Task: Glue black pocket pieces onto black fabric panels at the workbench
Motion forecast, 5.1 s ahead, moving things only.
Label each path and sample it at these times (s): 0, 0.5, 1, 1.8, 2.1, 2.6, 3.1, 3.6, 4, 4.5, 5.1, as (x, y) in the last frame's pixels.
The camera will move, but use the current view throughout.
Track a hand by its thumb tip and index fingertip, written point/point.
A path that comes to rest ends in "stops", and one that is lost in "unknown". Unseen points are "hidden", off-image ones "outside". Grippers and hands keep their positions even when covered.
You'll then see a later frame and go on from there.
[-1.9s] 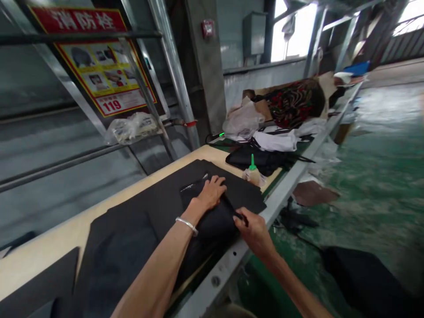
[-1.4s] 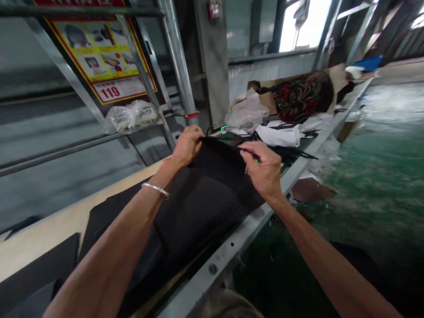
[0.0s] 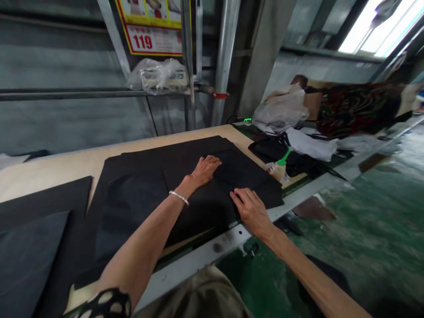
left hand: (211, 169)/(222, 165) (230, 201)/(238, 189) (232, 202)/(238, 198) (231, 202)/(237, 197) (231, 203)/(237, 199) (229, 202)/(237, 199) (230, 203)/(237, 199) (218, 192)/(229, 190) (219, 194)/(230, 193) (218, 194)/(230, 191) (221, 197)/(232, 197)
right hand: (240, 200)/(230, 193) (246, 194)/(235, 187) (266, 176)/(263, 169) (263, 178)/(262, 171) (263, 179)/(262, 171) (265, 179)/(265, 173) (240, 177)/(237, 167) (233, 184)/(232, 171) (233, 185)/(230, 172) (232, 183)/(230, 170) (231, 184)/(231, 168)

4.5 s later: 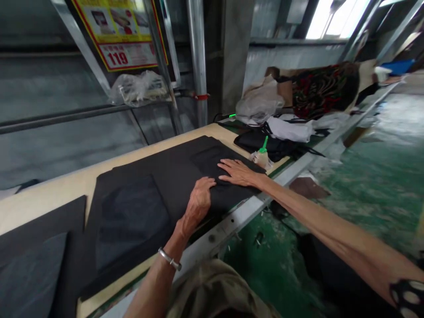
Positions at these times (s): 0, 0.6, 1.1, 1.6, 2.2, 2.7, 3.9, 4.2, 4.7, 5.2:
left hand: (206, 189)/(217, 185) (210, 192)/(220, 190) (225, 174)/(227, 167) (227, 158)/(226, 155) (218, 153)/(211, 148) (225, 156)/(223, 152) (208, 161)/(204, 154) (211, 162)/(205, 155) stops
right hand: (220, 178)/(218, 166) (219, 178)/(218, 164) (221, 181)/(220, 165) (220, 180)/(219, 165) (220, 180)/(218, 165) (219, 181)/(218, 164) (220, 179)/(219, 165) (221, 179)/(219, 165) (220, 180)/(211, 175) (215, 152)/(219, 148)

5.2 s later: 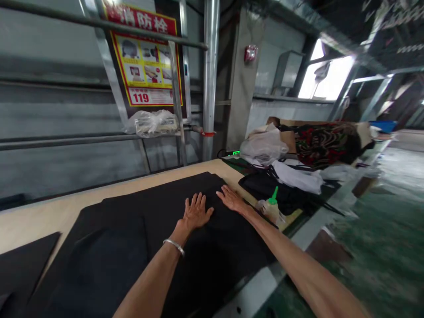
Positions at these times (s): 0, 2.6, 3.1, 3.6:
large black fabric panel: (169, 243) outside hidden hidden
right hand: (217, 194)/(222, 188) (90, 235)/(100, 226) outside outside

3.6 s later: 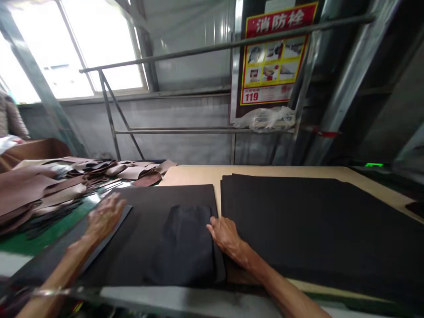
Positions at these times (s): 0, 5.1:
large black fabric panel: (139, 234) (247, 217)

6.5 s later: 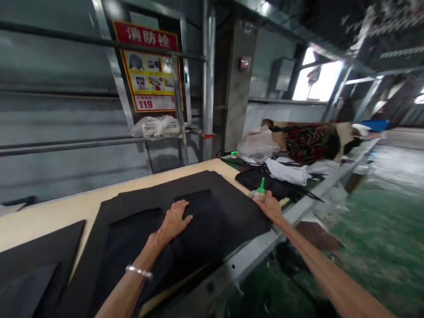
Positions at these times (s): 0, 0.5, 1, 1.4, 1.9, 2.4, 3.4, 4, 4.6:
glue bottle with green nozzle: (260, 196) (209, 225) (214, 242) (216, 201) (189, 199) (190, 197) (198, 194) (192, 194) (208, 190)
left hand: (189, 216)/(189, 204) (216, 230)/(212, 218) (212, 247)/(220, 233) (185, 225)/(185, 217) stops
right hand: (256, 199)/(264, 196) (208, 235)/(208, 213) (216, 254)/(223, 224) (211, 205)/(219, 188) (192, 206)/(186, 195) (194, 204)/(187, 194) (201, 200)/(196, 191) (191, 197)/(189, 192) (207, 193)/(206, 189)

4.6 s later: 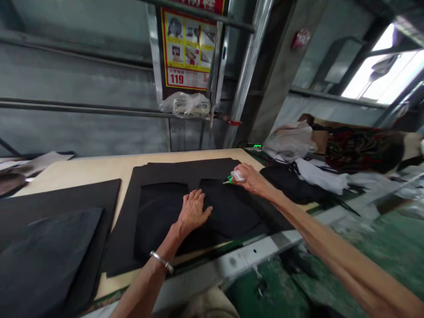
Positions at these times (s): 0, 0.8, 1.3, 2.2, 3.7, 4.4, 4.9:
glue bottle with green nozzle: (237, 177) (238, 176) (215, 176) (222, 171) (187, 177) (181, 176) (177, 175)
left hand: (209, 207)/(207, 197) (208, 207)/(206, 196) (209, 207)/(206, 197) (161, 211)/(159, 202) (141, 202)/(146, 199) (147, 203)/(146, 197) (146, 204)/(146, 197)
right hand: (235, 179)/(235, 175) (239, 180)/(236, 175) (214, 181)/(213, 173) (218, 174)/(226, 163) (184, 183)/(182, 175) unknown

